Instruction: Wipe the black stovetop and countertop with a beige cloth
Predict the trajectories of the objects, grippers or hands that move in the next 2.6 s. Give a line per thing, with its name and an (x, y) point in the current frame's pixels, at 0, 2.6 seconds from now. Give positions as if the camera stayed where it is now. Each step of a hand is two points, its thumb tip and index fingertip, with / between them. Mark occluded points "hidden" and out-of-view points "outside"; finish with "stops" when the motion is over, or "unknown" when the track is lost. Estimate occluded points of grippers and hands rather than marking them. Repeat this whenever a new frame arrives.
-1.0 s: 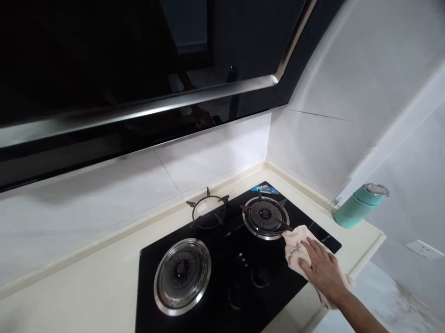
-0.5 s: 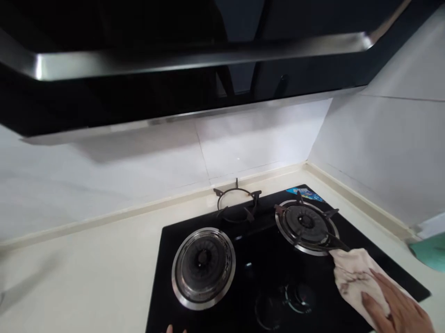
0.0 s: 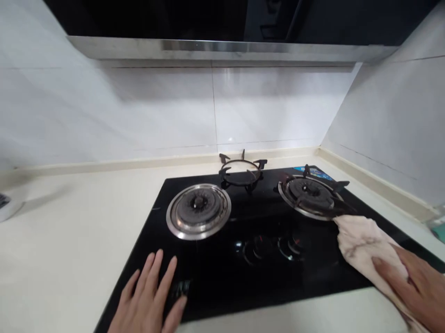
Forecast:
left hand: (179, 299)/(175, 260) outside
right hand: (378, 261)/(371, 248) (370, 254)/(363, 235)

